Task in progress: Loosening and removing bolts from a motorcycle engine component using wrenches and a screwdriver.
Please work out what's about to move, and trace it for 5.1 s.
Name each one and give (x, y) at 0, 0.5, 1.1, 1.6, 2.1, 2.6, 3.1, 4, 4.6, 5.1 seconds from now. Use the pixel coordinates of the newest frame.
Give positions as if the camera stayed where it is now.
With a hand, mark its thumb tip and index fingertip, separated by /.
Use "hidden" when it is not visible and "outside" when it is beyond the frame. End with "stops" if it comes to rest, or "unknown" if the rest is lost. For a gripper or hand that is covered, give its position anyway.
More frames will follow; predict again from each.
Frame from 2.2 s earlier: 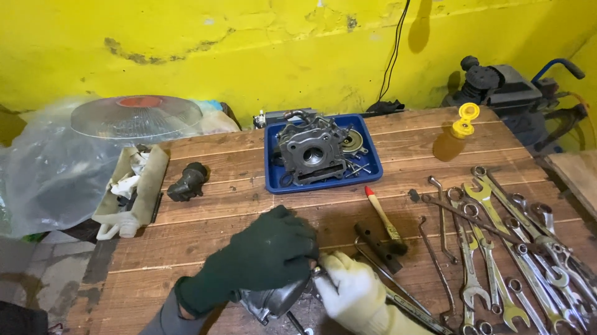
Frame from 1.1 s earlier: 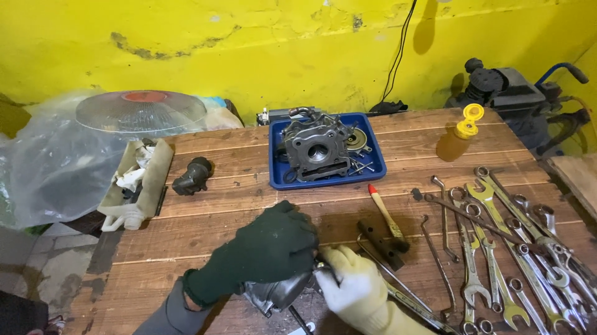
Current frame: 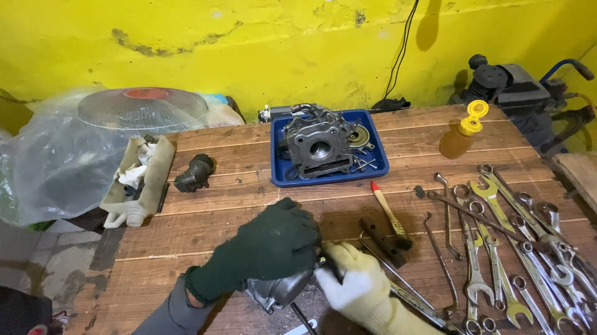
small combination wrench: (326, 263) (328, 264) (327, 264) (328, 265) (329, 264) (331, 263) (335, 262) (354, 259) (349, 260) (349, 260)
right hand: (318, 269)/(322, 248) (319, 267)/(323, 248) (321, 268)/(323, 250) (320, 269)/(324, 252) (322, 266)/(323, 249) (327, 264)/(326, 250) (326, 268)/(329, 248) (339, 264)/(344, 247) (334, 261)/(337, 248) (334, 261)/(339, 245)

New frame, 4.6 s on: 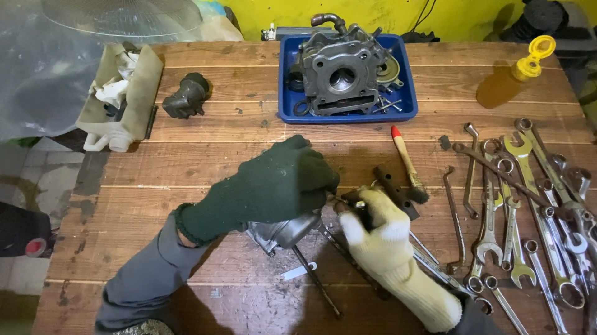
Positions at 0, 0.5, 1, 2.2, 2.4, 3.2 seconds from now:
grey metal cylinder head with round covers: (283, 220) (283, 219) (275, 202) stops
small combination wrench: (361, 209) (361, 209) (356, 202) (331, 220) stops
small steel bolt: (337, 197) (337, 197) (339, 180) (293, 103) stops
left hand: (330, 192)/(315, 194) (329, 191)/(321, 196) (323, 181)/(326, 184) (285, 107)/(289, 111) stops
right hand: (343, 209)/(349, 195) (343, 209)/(351, 192) (346, 214)/(356, 182) (325, 228)/(332, 203) (325, 227)/(331, 205) (325, 231)/(328, 205)

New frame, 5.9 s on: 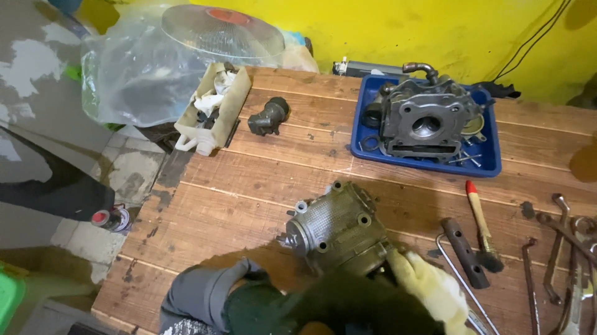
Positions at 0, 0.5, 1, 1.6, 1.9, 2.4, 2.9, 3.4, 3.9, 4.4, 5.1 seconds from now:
grey metal cylinder head with round covers: (338, 231) (338, 231) (344, 250) (334, 243) (336, 239) (331, 244) (329, 242) stops
small combination wrench: hidden hidden hidden outside (410, 329) (398, 287) (371, 275) (376, 273) (354, 292) (364, 325) (373, 291)
left hand: (388, 281)/(398, 275) (396, 302)/(401, 301) (374, 240)/(395, 236) (377, 258)/(359, 233) (386, 233)/(347, 225) (362, 253)/(383, 230) (373, 251)/(386, 234) (374, 248)/(386, 232) (375, 266)/(385, 232) (362, 256)/(387, 229) (366, 259)/(386, 231)

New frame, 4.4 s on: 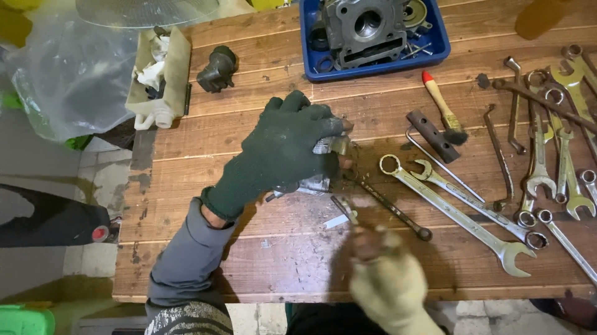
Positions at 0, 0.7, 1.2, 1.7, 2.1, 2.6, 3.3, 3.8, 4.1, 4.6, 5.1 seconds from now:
small combination wrench: (353, 219) (352, 187) (382, 178) (382, 180) (373, 167) (352, 179) (358, 184) (375, 178) (371, 174) (361, 171) (356, 177)
left hand: (333, 158)/(348, 126) (337, 158)/(348, 127) (326, 154)/(347, 125) (339, 136)/(310, 121) (335, 131)/(330, 111) (331, 133)/(322, 126) (339, 142)/(321, 126) (336, 147)/(328, 126) (335, 145)/(327, 124) (334, 144)/(326, 121) (336, 142)/(328, 119)
right hand: (368, 242)/(378, 227) (338, 190)/(330, 187) (390, 182)/(382, 169) (393, 192)/(398, 176) (369, 173)/(375, 166) (358, 206)/(363, 188) (381, 208)/(375, 207) (386, 214)/(393, 197) (382, 194)/(387, 174) (364, 194)/(374, 173) (364, 213)/(369, 189)

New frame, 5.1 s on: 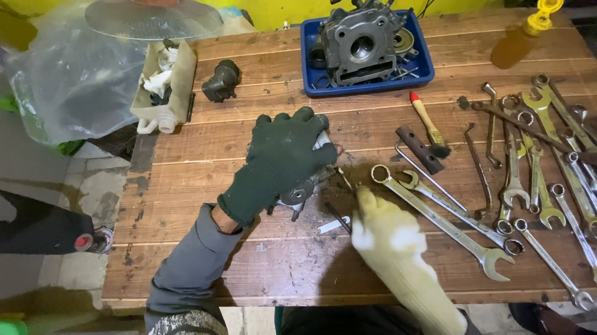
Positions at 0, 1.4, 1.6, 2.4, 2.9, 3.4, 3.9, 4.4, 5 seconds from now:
small combination wrench: (349, 183) (350, 183) (374, 179) (359, 155) (362, 154) stops
right hand: (357, 218)/(361, 196) (358, 212)/(364, 191) (375, 206)/(379, 185) (341, 169)/(334, 171) (339, 163)/(336, 169) (336, 168)/(332, 168) (340, 167)/(338, 165) (337, 162)/(334, 165) (341, 161)/(340, 165)

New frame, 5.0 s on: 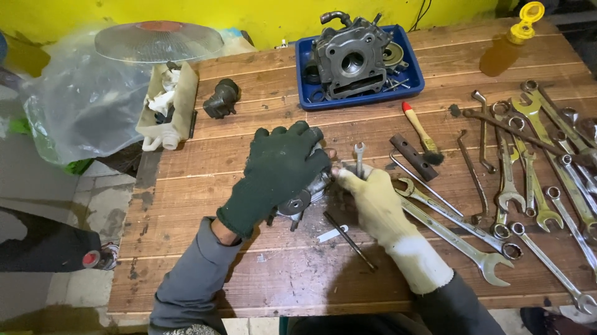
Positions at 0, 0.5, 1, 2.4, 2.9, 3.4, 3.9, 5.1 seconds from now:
small combination wrench: (359, 163) (360, 163) (358, 166) (353, 167) (352, 171) stops
right hand: (335, 172)/(335, 175) (333, 173)/(333, 174) (337, 179)/(335, 179) (329, 183)/(329, 175) (332, 178)/(330, 171) (328, 181)/(330, 183) (333, 182)/(331, 186) (333, 184)/(329, 186)

